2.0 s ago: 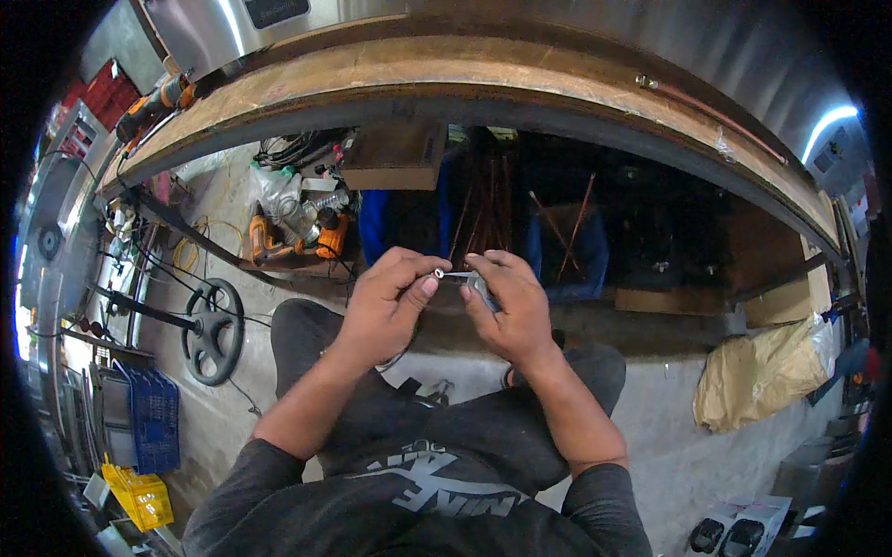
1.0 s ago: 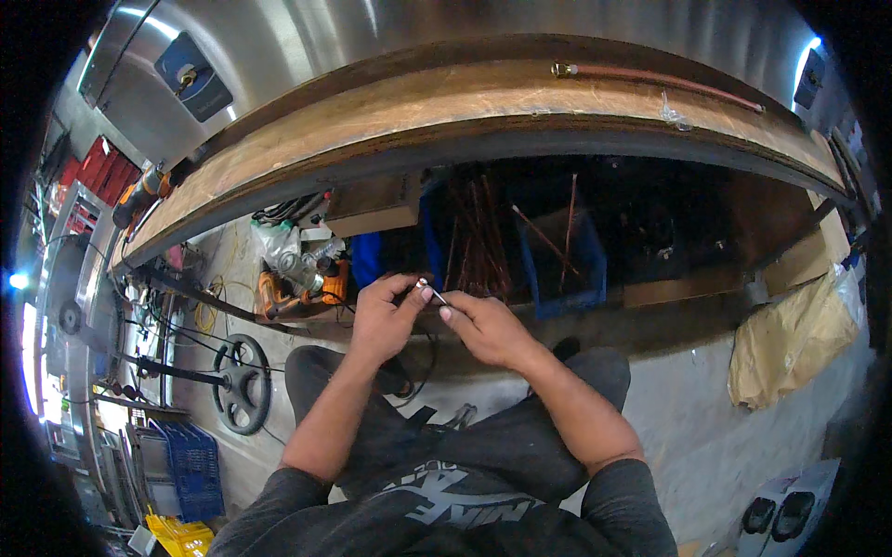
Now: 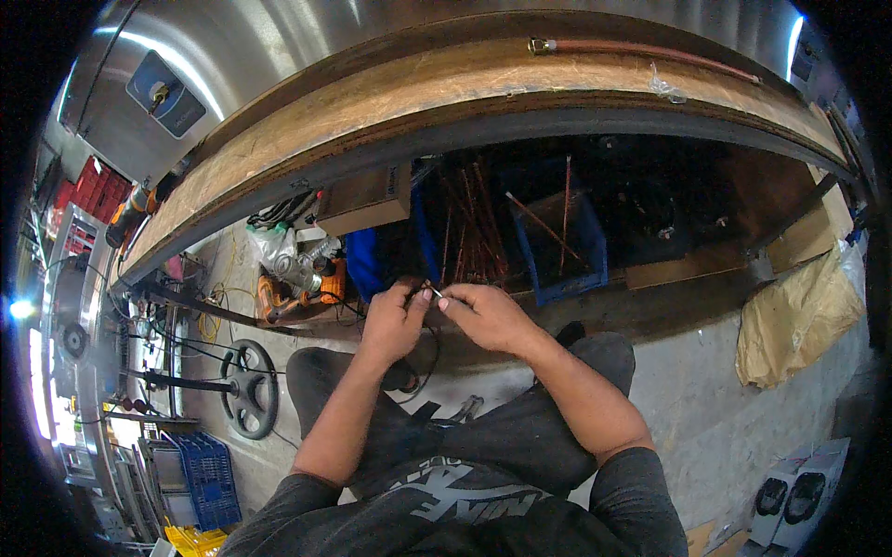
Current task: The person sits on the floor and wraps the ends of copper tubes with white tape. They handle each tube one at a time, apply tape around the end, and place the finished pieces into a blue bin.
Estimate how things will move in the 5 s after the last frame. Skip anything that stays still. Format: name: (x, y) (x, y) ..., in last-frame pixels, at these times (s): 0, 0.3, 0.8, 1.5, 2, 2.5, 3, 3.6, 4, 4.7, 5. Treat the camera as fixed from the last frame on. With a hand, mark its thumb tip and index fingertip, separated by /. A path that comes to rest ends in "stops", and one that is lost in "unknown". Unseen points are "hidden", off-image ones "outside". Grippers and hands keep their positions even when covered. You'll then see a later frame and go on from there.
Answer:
copper tube with end nuts: (414, 295) (416, 300) (413, 335) (385, 339) (380, 337) (377, 332) (388, 308) (394, 299) (400, 328) (418, 316) (416, 322)
white thread seal tape roll: hidden hidden hidden hidden (466, 302) (471, 291) (450, 292) hidden hidden hidden hidden
left hand: (425, 291)/(423, 286) (427, 295)/(428, 292) (431, 308)/(437, 308) (427, 315)/(420, 308) (425, 321)/(414, 313) (416, 308)/(420, 292) (400, 304)/(397, 295) (404, 290)/(397, 297) (424, 291)/(427, 301) (440, 301)/(434, 302) (433, 303)/(441, 304)
right hand: (442, 301)/(444, 304) (442, 296)/(442, 298) (448, 292)/(442, 291) (447, 300)/(443, 290) (448, 310)/(440, 291) (455, 296)/(453, 279) (449, 296)/(446, 293) (445, 304)/(447, 307) (446, 299)/(449, 305) (448, 293)/(450, 294) (449, 294)/(448, 296)

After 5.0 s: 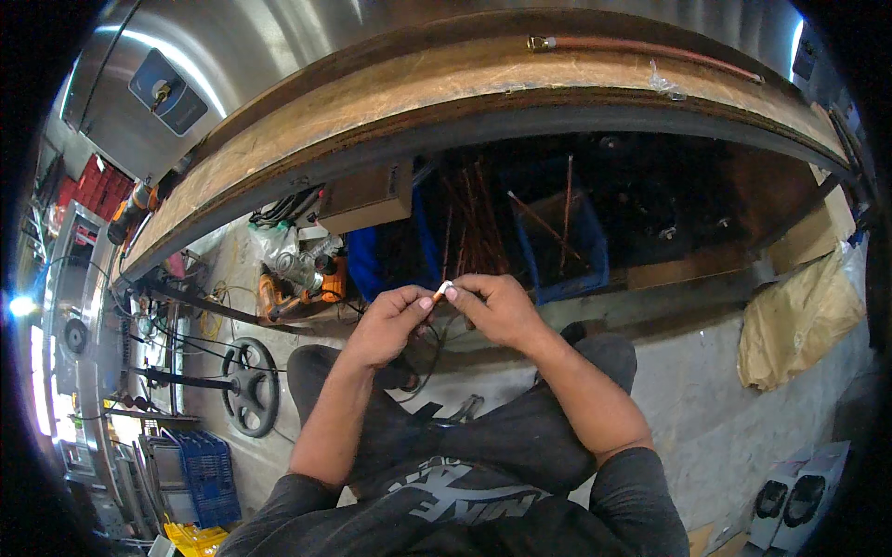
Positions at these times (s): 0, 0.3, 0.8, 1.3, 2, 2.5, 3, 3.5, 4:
copper tube with end nuts: (415, 320) (422, 315) (417, 335) (420, 335) (380, 333) stops
left hand: (432, 301)/(440, 303) (441, 303)/(438, 302) (424, 315)/(430, 331) (425, 321)/(424, 329) (430, 308)/(418, 302) (436, 300)/(418, 297) (428, 307)/(426, 308) (433, 304)/(418, 298) (440, 289)/(441, 284)
right hand: (449, 293)/(447, 294) (450, 289)/(446, 291) (444, 326)/(438, 311) (444, 326)/(439, 313) (446, 301)/(444, 290) (449, 293)/(440, 286) (447, 298)/(441, 289) (448, 298)/(442, 285) (455, 291)/(458, 283)

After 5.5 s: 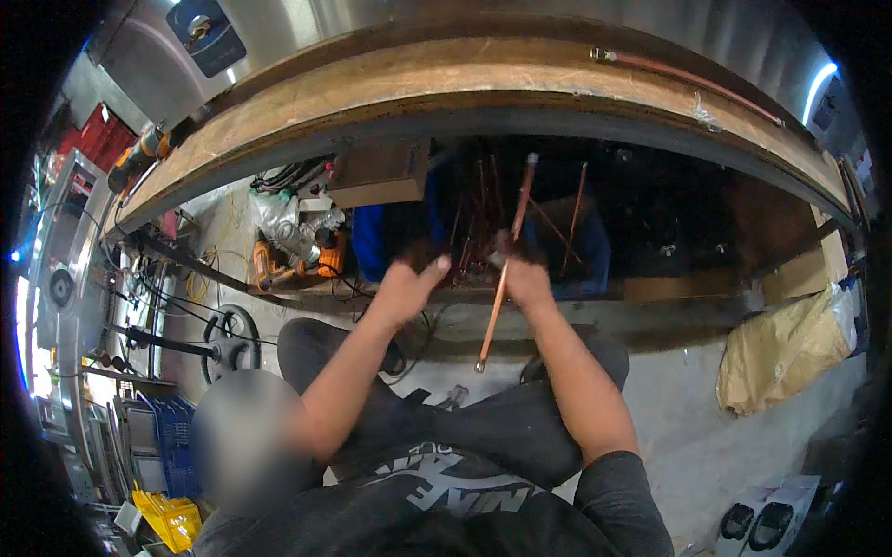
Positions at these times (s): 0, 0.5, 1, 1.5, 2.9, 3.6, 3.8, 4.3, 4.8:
copper tube with end nuts: (507, 262) (527, 252) (458, 251) (467, 273) (466, 278) (450, 273) (445, 278) (439, 295) (439, 299)
white thread seal tape roll: hidden hidden (480, 280) (484, 275) (485, 282) (479, 282) (471, 273) (466, 265) (466, 275)
left hand: (447, 262)/(444, 257) (468, 305)/(454, 295) (402, 255)/(404, 250) (459, 278)/(461, 262) (463, 271)/(463, 276) (446, 270)/(449, 267) (440, 271)/(434, 260) (441, 276)/(436, 265) (442, 284)/(442, 266)
right hand: (483, 248)/(480, 260) (533, 223)/(524, 231) (498, 237)/(476, 251) (483, 273)/(469, 266) (470, 288)/(462, 251) (460, 280)/(459, 258) (452, 285)/(453, 261) (448, 298)/(443, 271) (447, 305)/(446, 282)

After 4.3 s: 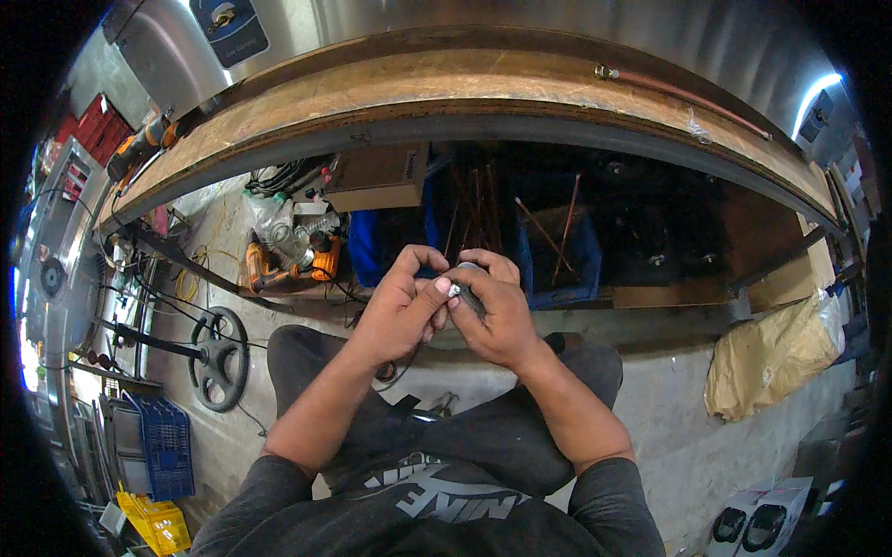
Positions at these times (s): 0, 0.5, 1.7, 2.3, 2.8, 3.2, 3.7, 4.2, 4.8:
copper tube with end nuts: (443, 298) (444, 302) (378, 324) (378, 323) (423, 299) (424, 298) (426, 302) (417, 302) (404, 319)
left hand: (446, 279)/(441, 269) (448, 287)/(447, 270) (442, 289)/(443, 275) (447, 289)/(445, 279) (433, 281)/(439, 287) (439, 292)/(441, 287) (436, 291)/(439, 281) (438, 293)/(443, 276) (442, 302)/(440, 284)

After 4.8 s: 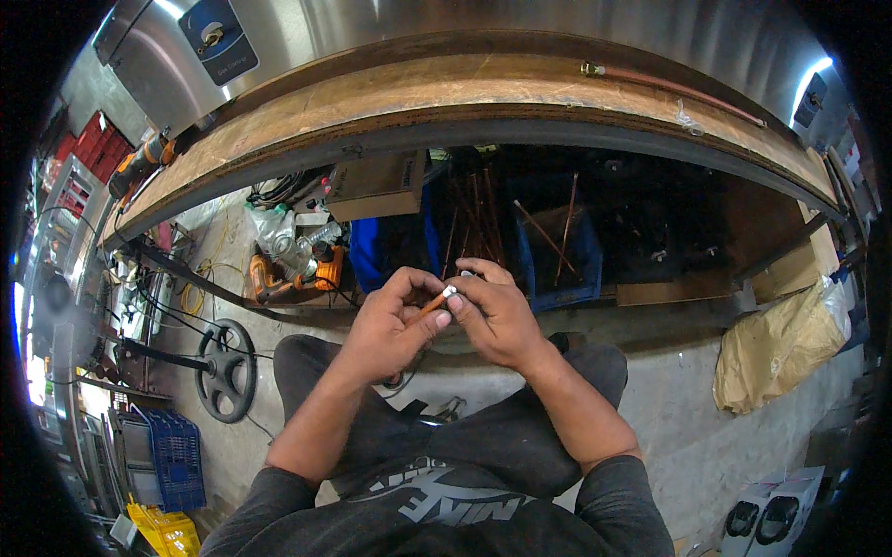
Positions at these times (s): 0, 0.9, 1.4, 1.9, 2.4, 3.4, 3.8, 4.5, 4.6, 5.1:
copper tube with end nuts: (404, 326) (394, 322) (411, 320) (418, 310) (428, 310) (426, 304) (427, 303) (427, 298) (428, 297) (416, 307)

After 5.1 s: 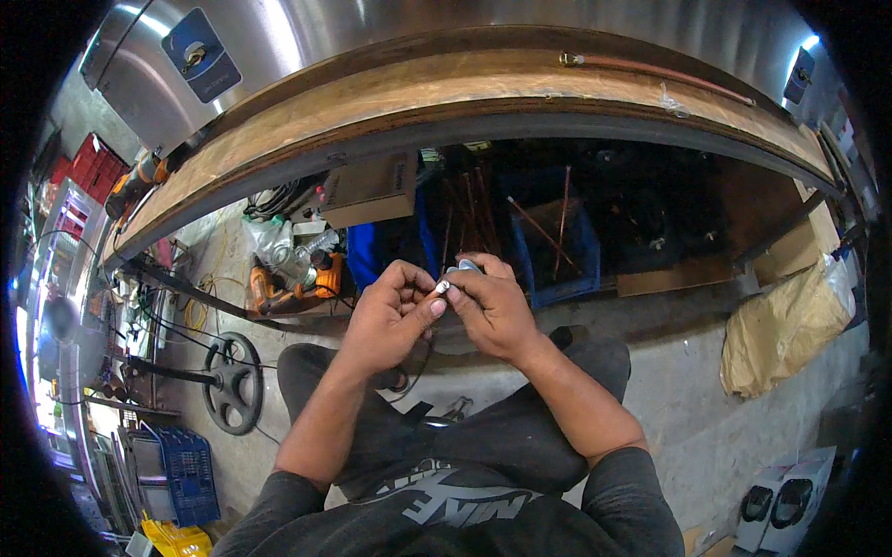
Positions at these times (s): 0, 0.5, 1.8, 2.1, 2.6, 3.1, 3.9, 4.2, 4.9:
copper tube with end nuts: (411, 309) (382, 327) (418, 307) (420, 310) (418, 302) (424, 305) (384, 309) (373, 308) (403, 330)
white thread seal tape roll: (467, 269) (463, 267) (458, 269) (460, 269) (466, 266) (459, 278) (435, 346) (439, 341) (451, 326)
left hand: (436, 300)/(431, 282) (432, 291)/(429, 283) (426, 291)/(426, 288) (435, 300)/(432, 292) (431, 291)/(430, 284) (435, 297)/(427, 290) (306, 230)/(313, 236) (302, 232)/(307, 236) (348, 333)/(330, 280)
right hand: (448, 295)/(443, 279) (445, 293)/(442, 278) (443, 298)/(439, 284) (443, 297)/(443, 285) (445, 294)/(443, 280) (441, 308)/(440, 294) (424, 343)/(434, 354) (422, 363)/(432, 366) (415, 336)/(437, 338)

